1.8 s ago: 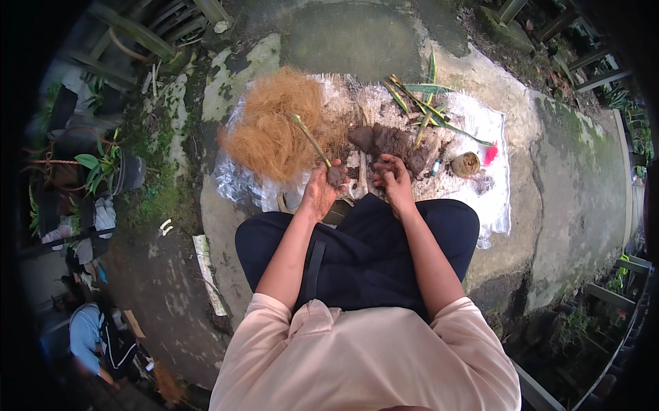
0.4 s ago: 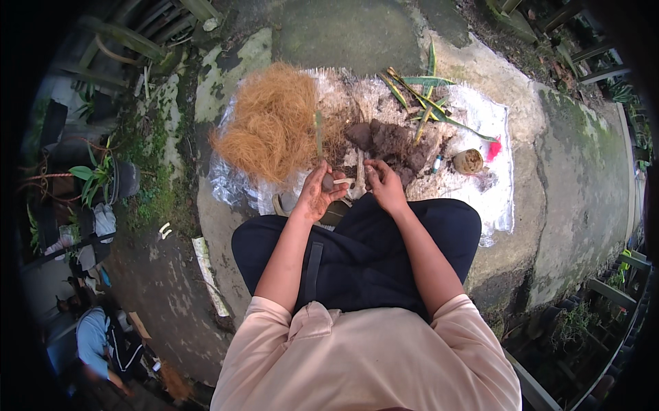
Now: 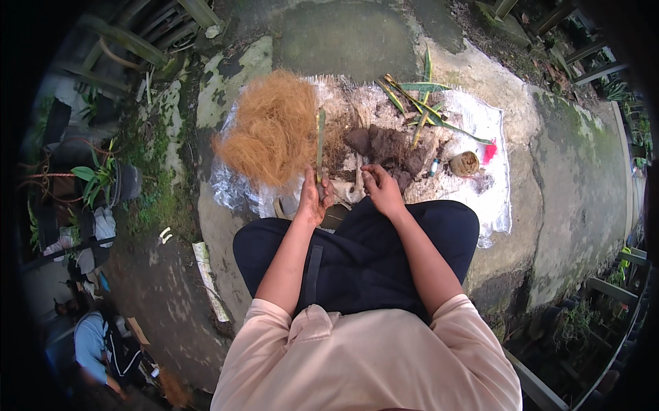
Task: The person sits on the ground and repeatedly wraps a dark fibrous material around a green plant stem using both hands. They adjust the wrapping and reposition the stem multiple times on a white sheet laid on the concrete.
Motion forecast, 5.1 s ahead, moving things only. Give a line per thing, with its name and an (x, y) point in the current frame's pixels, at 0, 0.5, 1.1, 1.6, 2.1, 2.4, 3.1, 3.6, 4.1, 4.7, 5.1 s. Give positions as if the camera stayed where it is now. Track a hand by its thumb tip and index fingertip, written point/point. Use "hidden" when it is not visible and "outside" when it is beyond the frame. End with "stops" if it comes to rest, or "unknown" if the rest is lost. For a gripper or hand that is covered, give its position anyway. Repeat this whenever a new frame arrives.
snake plant cutting with soil ball: (319, 159) (320, 167) (335, 164) (341, 168) (337, 170) (338, 168) (346, 159) (349, 157) (350, 156) (357, 159) (362, 161)
left hand: (309, 165)/(322, 183) (312, 165)/(331, 167) (336, 179)/(343, 172) (347, 175)/(349, 181) (326, 166)/(344, 170) (326, 167)/(341, 168) (342, 173)/(339, 162) (352, 181)/(347, 166) (345, 183)/(345, 165) (356, 185)/(348, 163) (355, 187)/(350, 166)
right hand: (364, 174)/(363, 171) (365, 176)/(367, 175) (370, 178)/(369, 169) (369, 175)/(368, 167) (360, 182)/(357, 175) (353, 188)/(351, 183) (355, 181)/(355, 166) (357, 175)/(352, 164) (356, 176)/(351, 160) (359, 177)/(351, 163) (356, 178)/(353, 168)

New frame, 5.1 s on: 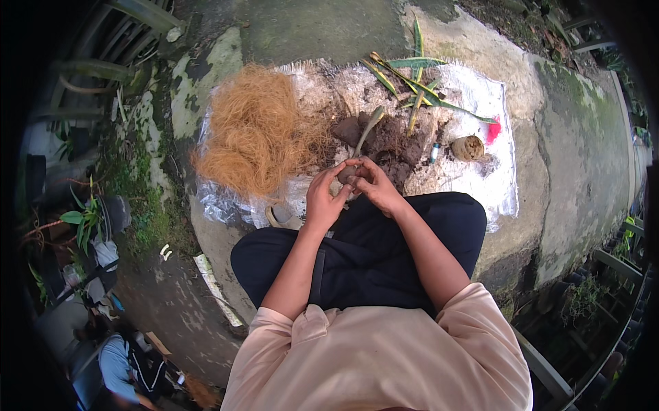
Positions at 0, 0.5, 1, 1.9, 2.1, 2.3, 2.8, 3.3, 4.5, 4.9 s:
snake plant cutting with soil ball: (355, 157) (351, 157) (352, 158) (356, 175) (355, 175) (357, 175) (349, 175) (346, 173) (341, 165) (351, 165)
left hand: (351, 187)/(343, 164) (349, 188)/(339, 163) (347, 193)/(336, 172) (348, 209)/(345, 188) (345, 208)/(342, 187) (348, 208)/(344, 187) (346, 206)/(335, 185) (347, 208)/(336, 193) (342, 200)/(336, 186) (342, 196)/(337, 180)
right hand: (350, 177)/(346, 165) (350, 176)/(343, 164) (350, 181)/(348, 163) (352, 184)/(345, 186) (352, 183)/(345, 186) (352, 181)/(347, 185) (351, 184)/(343, 183) (348, 186)/(342, 179) stops

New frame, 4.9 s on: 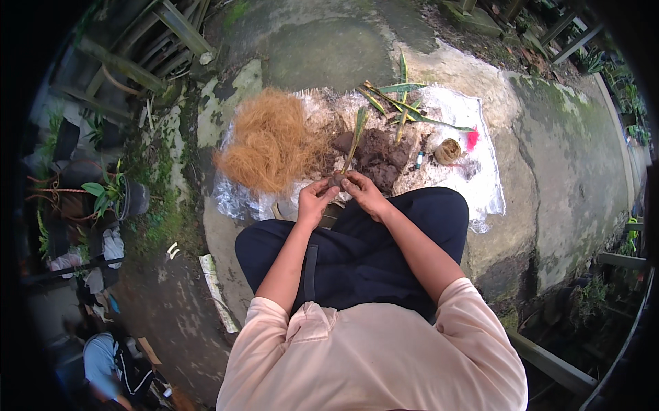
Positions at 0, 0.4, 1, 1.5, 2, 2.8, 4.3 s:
snake plant cutting with soil ball: (346, 164) (352, 170) (320, 174) (321, 171) (314, 172) (318, 173) (341, 181)
left hand: (338, 188)/(334, 178) (337, 179)/(339, 171) (334, 175)/(334, 184) (333, 177)/(329, 189) (339, 177)/(335, 178) (339, 176)/(341, 180) (338, 174)/(355, 191)
right hand: (342, 182)/(337, 178) (344, 186)/(351, 172) (362, 162)/(362, 148) (387, 137)/(389, 129) (371, 163)/(376, 132) (397, 123)/(400, 121) (351, 190)/(353, 178)

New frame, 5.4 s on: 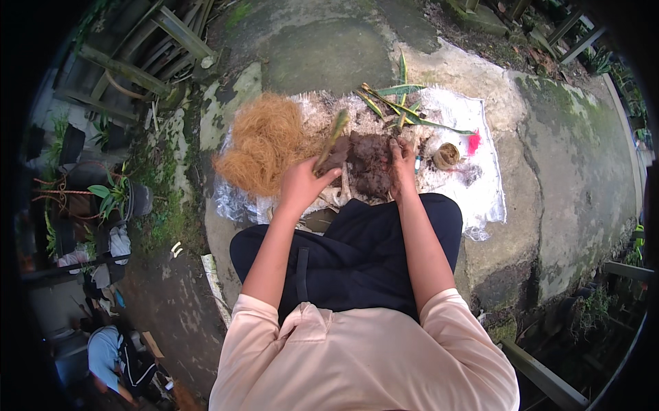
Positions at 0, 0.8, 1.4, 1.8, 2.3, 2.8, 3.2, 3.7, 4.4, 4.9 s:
snake plant cutting with soil ball: (323, 154) (315, 157) (313, 168) (311, 174) (314, 183) (304, 180) (284, 174) (294, 156) (330, 140) (347, 156)
left hand: (339, 173)/(322, 164) (330, 162)/(333, 167) (321, 166)/(333, 174) (306, 167)/(330, 170) (306, 176)/(325, 179) (298, 178)/(319, 182) (272, 172)/(299, 170) (265, 182)/(299, 114) (325, 156)/(315, 137) (334, 171)/(336, 164)
right hand: (394, 141)/(394, 138) (350, 169)/(347, 163) (336, 184)/(333, 168) (343, 177)/(345, 169) (329, 199)/(331, 189) (316, 215)/(310, 201) (318, 193)/(316, 166) (313, 167)/(302, 140) (342, 135)/(328, 136) (358, 158)/(350, 153)

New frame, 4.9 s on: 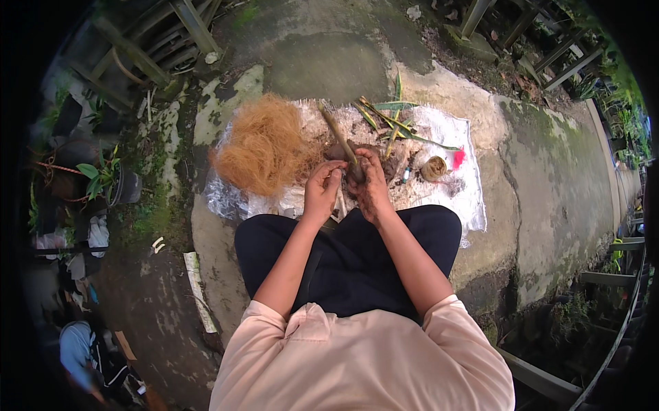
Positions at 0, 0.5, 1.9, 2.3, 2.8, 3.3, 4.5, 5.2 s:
snake plant cutting with soil ball: (352, 158) (347, 169) (346, 172) (314, 174) (326, 167) (318, 159) (324, 160) (323, 162)
left hand: (339, 170)/(341, 165) (340, 175)/(341, 172) (323, 181)/(328, 176) (315, 178)/(321, 178) (324, 172)/(328, 187) (317, 162)/(326, 177) (320, 162)/(333, 175) (320, 165)/(331, 177)
right hand: (363, 161)/(355, 155) (359, 170)/(351, 171) (352, 177)/(345, 181) (327, 203)/(332, 179) (386, 167)/(385, 157) (354, 150)/(361, 145) (354, 150)/(361, 150) (391, 145)/(392, 144)

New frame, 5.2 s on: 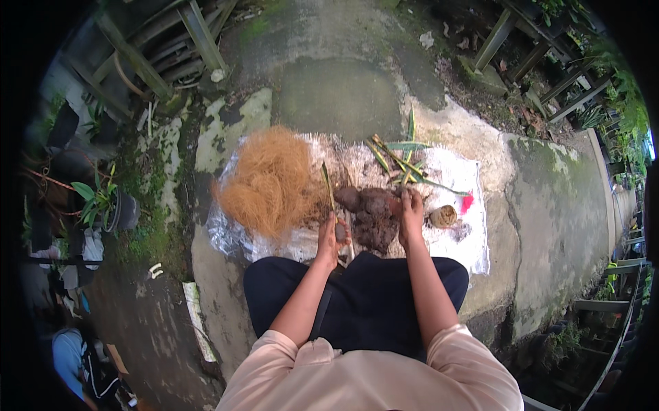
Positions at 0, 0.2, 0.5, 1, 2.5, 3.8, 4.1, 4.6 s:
snake plant cutting with soil ball: (334, 209) (334, 212) (331, 213) (334, 197) (350, 189) (361, 195) (353, 188) (346, 208)
left hand: (331, 212)/(342, 224) (333, 215)/(342, 225) (332, 217)/(339, 225) (324, 196)/(339, 203) (343, 189)/(355, 189) (357, 202)/(363, 198) (345, 192)/(356, 198) (319, 209)/(341, 219)
right hand: (404, 194)/(404, 190) (399, 212)/(400, 210) (387, 221)/(388, 223) (376, 215)/(378, 213) (365, 211)/(364, 208) (358, 220)/(362, 200) (353, 224)/(351, 203) (368, 225)/(355, 205)

